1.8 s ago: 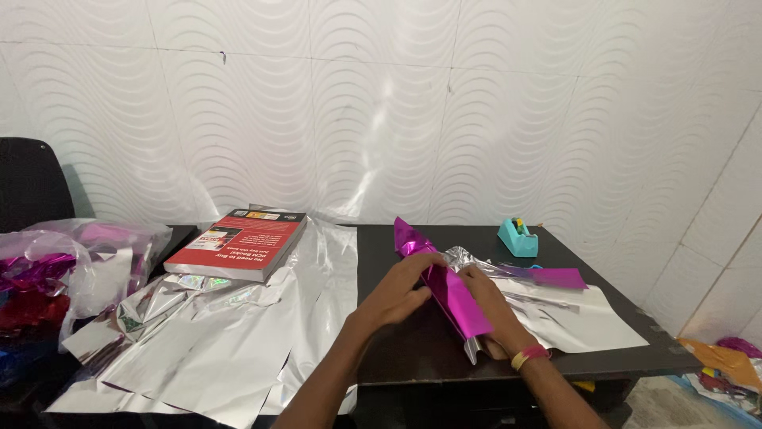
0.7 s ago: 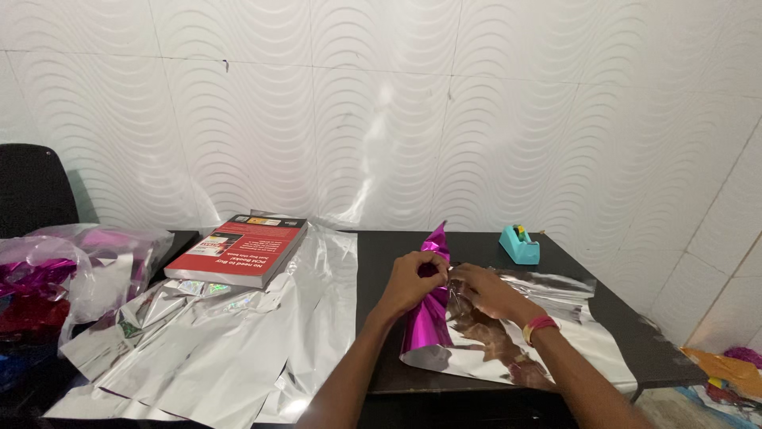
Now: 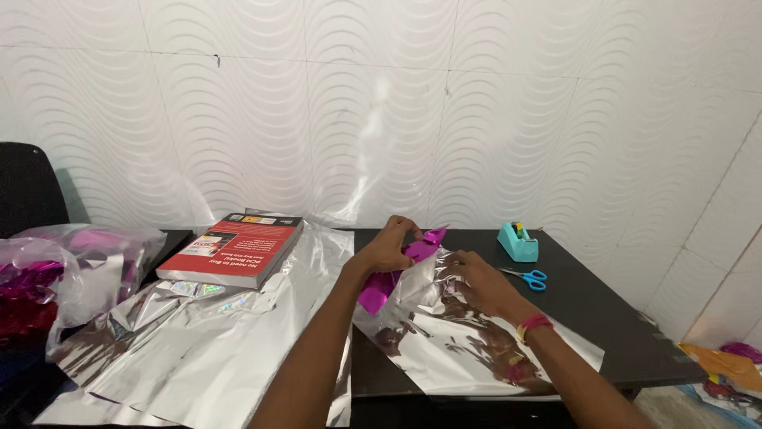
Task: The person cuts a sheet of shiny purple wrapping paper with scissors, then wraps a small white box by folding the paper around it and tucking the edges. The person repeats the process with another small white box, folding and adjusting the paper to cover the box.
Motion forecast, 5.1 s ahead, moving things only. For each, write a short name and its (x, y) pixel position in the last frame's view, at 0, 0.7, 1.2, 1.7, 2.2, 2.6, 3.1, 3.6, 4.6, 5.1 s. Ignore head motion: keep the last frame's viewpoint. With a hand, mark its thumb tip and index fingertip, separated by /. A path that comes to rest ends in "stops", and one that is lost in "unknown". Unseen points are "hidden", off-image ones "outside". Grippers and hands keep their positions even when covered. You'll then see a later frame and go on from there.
shiny purple wrapping paper sheet with silver back: (452, 322) (423, 336) (428, 336) (432, 333) (423, 331) (427, 332) (424, 333) (429, 333) (461, 346) (461, 345)
small white box: (418, 276) (418, 276) (418, 276) (418, 276) (413, 271) (422, 273) (438, 257) (458, 255) (439, 274) (441, 271)
left hand: (410, 265)/(415, 238) (404, 275)/(414, 248) (401, 277)/(415, 253) (412, 274)/(415, 241) (415, 276)/(398, 235) (419, 282)/(412, 242) (404, 261)/(388, 236) (437, 331)/(426, 300) (446, 321)/(423, 277) (438, 318)/(438, 273)
right hand: (455, 286)/(446, 272) (463, 298)/(467, 296) (470, 276)/(489, 249) (453, 277)/(465, 257) (445, 269)/(455, 264) (433, 291)/(439, 264) (453, 268)/(463, 256) (460, 273)/(472, 249) (477, 284)/(464, 258) (482, 270)/(478, 272)

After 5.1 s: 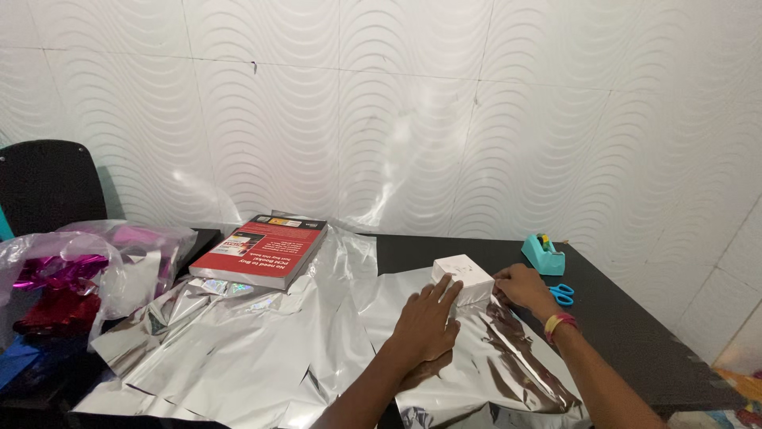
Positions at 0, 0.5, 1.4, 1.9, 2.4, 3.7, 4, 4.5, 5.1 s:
shiny purple wrapping paper sheet with silver back: (476, 355) (479, 358) (465, 365) (482, 368) (519, 381) (542, 356) (546, 364) (536, 357) (537, 354)
small white box: (462, 280) (471, 288) (477, 304) (479, 304) (492, 309) (482, 306) (479, 303) (468, 299) (461, 292)
left hand: (455, 326)/(456, 282) (463, 332)/(466, 296) (459, 328)/(463, 288) (468, 338)/(463, 287) (477, 302)/(477, 293) (471, 304)/(458, 288) (461, 291)/(440, 281) (412, 301)/(413, 286) (424, 302)/(404, 286)
right hand: (500, 281)/(495, 282) (496, 260)/(500, 290) (495, 304)/(509, 317) (508, 313)/(512, 304) (554, 334)/(560, 332) (589, 278)/(587, 274) (496, 275)/(500, 271) (458, 286)/(466, 280) (453, 277)/(461, 276)

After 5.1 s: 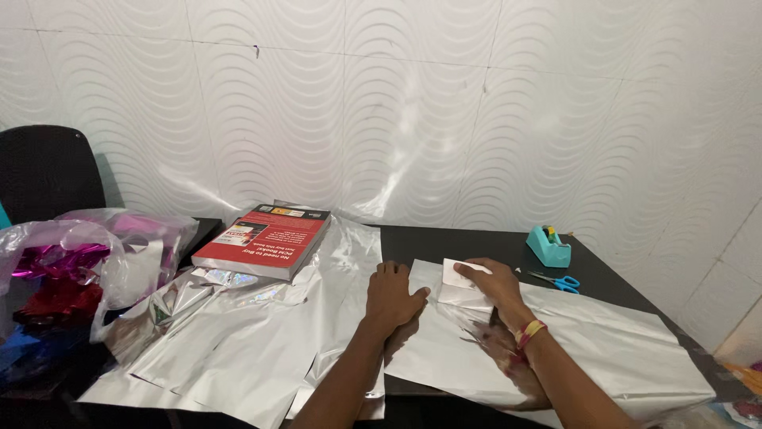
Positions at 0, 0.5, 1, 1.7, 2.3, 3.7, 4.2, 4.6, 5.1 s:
shiny purple wrapping paper sheet with silver back: (542, 346) (540, 346) (541, 347) (539, 345) (538, 344) (535, 344) (531, 348) (532, 341) (527, 341)
small white box: (467, 282) (467, 284) (468, 289) (465, 288) (464, 286) (460, 299) (463, 298) (456, 290) (454, 288)
left hand: (429, 293)/(408, 276) (448, 298)/(452, 279) (450, 299)/(446, 278) (450, 309)/(444, 273) (451, 307)/(451, 276) (466, 279)/(464, 269) (447, 322)/(459, 276) (446, 313)/(450, 264) (442, 310)/(439, 262)
right hand: (458, 268)/(465, 267) (465, 268)/(473, 269) (464, 271)/(468, 275) (460, 272)/(456, 267) (490, 257)/(490, 261) (481, 275)/(473, 265) (477, 283)/(474, 275) (465, 304)/(472, 270) (465, 304)/(472, 270)

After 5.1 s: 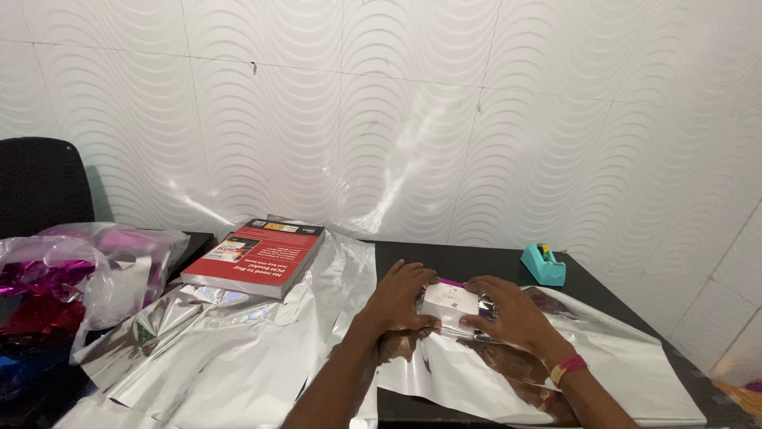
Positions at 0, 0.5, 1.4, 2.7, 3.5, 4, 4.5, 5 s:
shiny purple wrapping paper sheet with silver back: (524, 360) (526, 359) (535, 347) (553, 342) (554, 356) (551, 360) (551, 355) (551, 354)
small white box: (450, 305) (452, 306) (452, 299) (462, 335) hidden hidden hidden hidden
left hand: (438, 328)/(435, 279) (440, 332)/(432, 282) (453, 290)/(455, 267) (452, 315)/(462, 286) (444, 356)/(452, 316) (443, 351)/(454, 323) (446, 357)/(454, 314) (453, 365)/(459, 311)
right hand: (461, 322)/(468, 287) (467, 324)/(467, 284) (467, 331)/(474, 280) (517, 331)/(521, 308) (474, 361)/(469, 312) (492, 368)/(464, 316) (474, 362)/(465, 303) (480, 346)/(460, 296)

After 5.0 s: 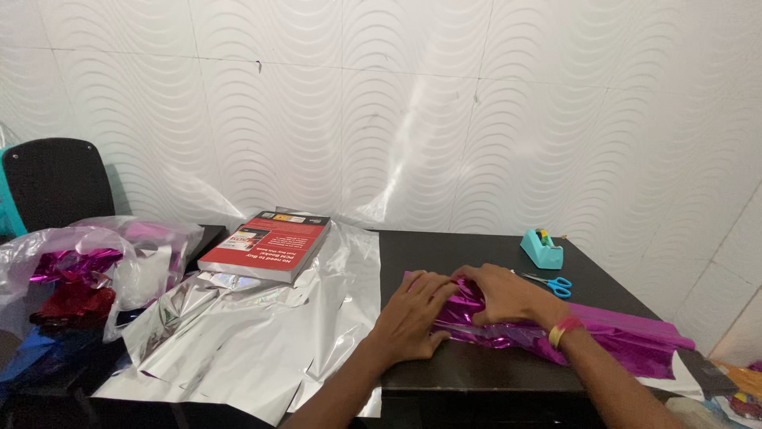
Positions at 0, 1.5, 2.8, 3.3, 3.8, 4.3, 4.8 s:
shiny purple wrapping paper sheet with silver back: (542, 328) (537, 313) (542, 312) (541, 311) (537, 314) (526, 307) (517, 303)
left hand: (449, 341)/(454, 290) (452, 343)/(443, 333) (454, 334)/(452, 331) (458, 337)/(450, 332) (459, 338)/(448, 331) stops
right hand: (476, 323)/(456, 278) (460, 310)/(445, 264) (461, 292)/(458, 261) (461, 290)/(461, 257) (469, 314)/(465, 288) (477, 320)/(473, 296) (471, 327)/(457, 291)

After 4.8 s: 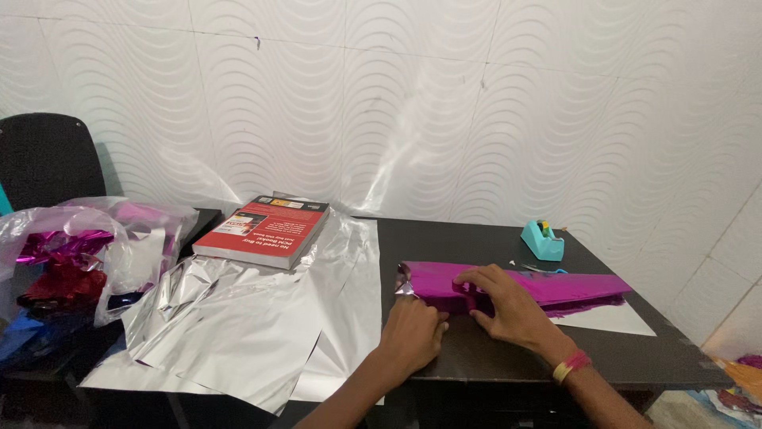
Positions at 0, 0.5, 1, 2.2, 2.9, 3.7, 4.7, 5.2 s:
left hand: (445, 326)/(443, 320) (407, 304)/(398, 306) (469, 307)/(459, 261) (447, 294)/(450, 271) (407, 273)/(412, 278) (400, 282)/(391, 275) (402, 270)/(398, 270) (422, 248)/(384, 234)
right hand: (470, 316)/(458, 281) (462, 320)/(442, 287) (467, 321)/(447, 286) (464, 309)/(465, 285) (468, 300)/(458, 282) stops

